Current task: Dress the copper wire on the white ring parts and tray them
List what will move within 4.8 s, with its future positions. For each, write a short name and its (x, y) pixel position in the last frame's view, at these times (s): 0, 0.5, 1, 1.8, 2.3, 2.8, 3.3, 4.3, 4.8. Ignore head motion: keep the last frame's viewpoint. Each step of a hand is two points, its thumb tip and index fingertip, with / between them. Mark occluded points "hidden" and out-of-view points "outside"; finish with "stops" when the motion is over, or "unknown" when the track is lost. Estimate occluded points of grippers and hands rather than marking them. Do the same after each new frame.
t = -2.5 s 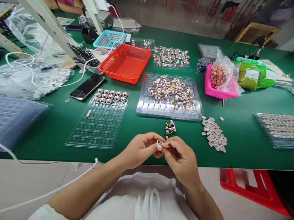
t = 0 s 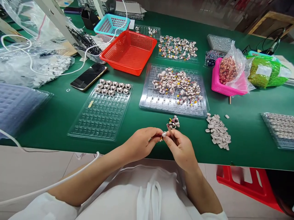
white ring part with copper wire: (164, 134) (162, 135) (164, 137) (162, 140) (164, 141) (165, 139) (163, 138) (165, 141) (161, 136)
metal tweezers: (173, 136) (173, 139) (167, 152) (159, 154) (170, 145) (171, 138) (168, 139) (174, 134) (195, 142)
left hand: (160, 137)/(165, 139) (159, 138)/(164, 139) (165, 138)/(163, 136) (166, 142)/(165, 140) (168, 142)/(168, 139) (166, 146)/(163, 136) (163, 141)/(164, 141) (168, 140)/(168, 137) (165, 135)/(165, 133)
right hand: (165, 136)/(163, 139) (166, 139)/(163, 143) (167, 144)/(162, 140) (166, 148)/(160, 146) (170, 146)/(165, 145) (169, 141)/(168, 144) (168, 140)/(165, 142) (165, 140)/(169, 139) (186, 139)/(182, 136)

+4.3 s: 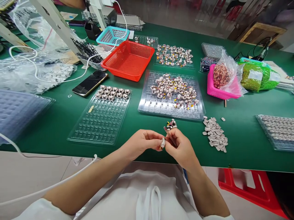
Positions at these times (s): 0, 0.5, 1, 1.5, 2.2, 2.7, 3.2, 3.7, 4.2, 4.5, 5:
white ring part with copper wire: (163, 143) (158, 137) (163, 135) (163, 136) (162, 138) (164, 140) (166, 138) (166, 139) (170, 144) (171, 145) (175, 146)
metal tweezers: (171, 137) (192, 144) (190, 158) (188, 157) (186, 152) (183, 143) (175, 140) (176, 139) (181, 140) (182, 143) (187, 146)
left hand: (165, 143)/(165, 140) (163, 138)/(163, 136) (165, 138)/(165, 133) (164, 137)/(165, 134) (163, 138)/(164, 135) (162, 140)/(167, 140) (165, 137)/(168, 138) (164, 139)/(169, 135) (165, 143)/(173, 140) (166, 145)/(175, 142) (167, 145)/(179, 142)
right hand: (163, 143)/(167, 142) (184, 141)/(179, 139) (177, 154)/(178, 147) (175, 151)/(175, 145) (174, 150)/(175, 145) (179, 142)/(175, 141) (168, 143)/(165, 139) (165, 140)/(166, 137) (166, 142)/(171, 143) (167, 145)/(171, 144) (171, 144)/(174, 141)

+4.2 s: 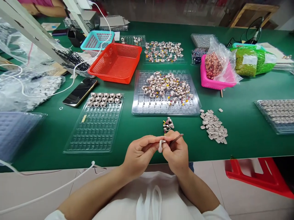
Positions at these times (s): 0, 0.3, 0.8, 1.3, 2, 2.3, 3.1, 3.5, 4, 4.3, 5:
white ring part with copper wire: (161, 146) (161, 148) (165, 149) (169, 150) (169, 133) (171, 135) (190, 125) (227, 103) (217, 97) stops
metal tweezers: (176, 139) (178, 142) (183, 145) (187, 152) (183, 146) (180, 152) (204, 125) (237, 96) (225, 113) (201, 131) (173, 125)
left hand: (159, 144)/(167, 140) (161, 147)/(168, 142) (162, 146)/(172, 143) (159, 152)/(170, 150) (164, 140)/(167, 137) (165, 141)/(167, 141) (168, 125)/(170, 126) (161, 138)/(162, 134) unknown
right hand: (162, 143)/(166, 143) (163, 146)/(167, 144) (166, 144)/(168, 142) (171, 147)/(170, 146) (175, 137)/(174, 135) (175, 137)/(174, 136) (192, 123)/(191, 122) (230, 99)/(229, 100) (220, 112)/(216, 112) (197, 130)/(192, 131) (174, 128)/(170, 124)

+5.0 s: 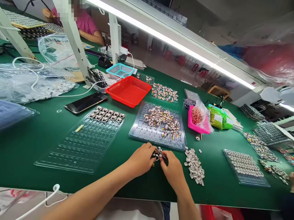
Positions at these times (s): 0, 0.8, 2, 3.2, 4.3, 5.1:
metal tweezers: (162, 156) (173, 153) (166, 165) (171, 181) (168, 171) (156, 170)
white ring part with copper wire: (157, 156) (164, 158) (159, 157) (154, 169) (158, 169) (155, 171)
left hand: (154, 158)/(157, 154) (158, 159)/(164, 151) (160, 154)/(158, 155) (157, 167)/(155, 166) (159, 171)/(158, 167) (149, 167)/(156, 165)
right hand: (163, 159)/(160, 154) (169, 157)/(165, 154) (162, 161)/(160, 159) (159, 177)/(164, 165) (161, 171)/(158, 169) (159, 175)/(157, 172)

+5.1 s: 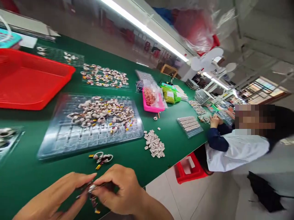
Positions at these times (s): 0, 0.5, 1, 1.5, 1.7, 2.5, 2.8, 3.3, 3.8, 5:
metal tweezers: (87, 191) (95, 191) (102, 183) (107, 176) (109, 187) (111, 184) (111, 183) (108, 189) (112, 185) (107, 194)
white ring part with copper wire: (92, 189) (95, 186) (96, 179) (96, 181) (93, 184) (93, 182) (93, 182) (91, 183) (96, 181) (86, 205)
right hand: (91, 195)/(92, 190) (93, 195)/(92, 186) (100, 184)/(98, 181) (101, 184)/(97, 185) (101, 187)/(93, 185) (102, 184)/(96, 182) (102, 184)/(97, 182) (100, 187)/(92, 185) (105, 186)/(100, 182) (94, 202)/(84, 204)

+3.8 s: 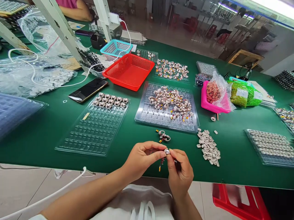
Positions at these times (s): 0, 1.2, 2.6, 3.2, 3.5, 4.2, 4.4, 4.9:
metal tweezers: (176, 162) (175, 166) (179, 160) (174, 163) (169, 164) (171, 170) (173, 167) (165, 182)
white ring part with copper wire: (167, 152) (163, 164) (165, 156) (163, 155) (160, 157) (158, 167) (160, 164) (156, 168)
left hand: (167, 153)/(167, 151) (165, 169)/(161, 159) (162, 158)/(165, 156) (160, 156)/(165, 155) (159, 159)/(164, 159) (158, 172)/(156, 166) (161, 167)/(157, 160) (160, 171)/(163, 169)
right hand: (169, 159)/(169, 154) (166, 166)/(161, 163) (168, 158)/(166, 154) (166, 158)/(164, 154) (165, 160)/(160, 157) (162, 168)/(156, 169) (163, 164)/(158, 163) (167, 166)/(153, 166)

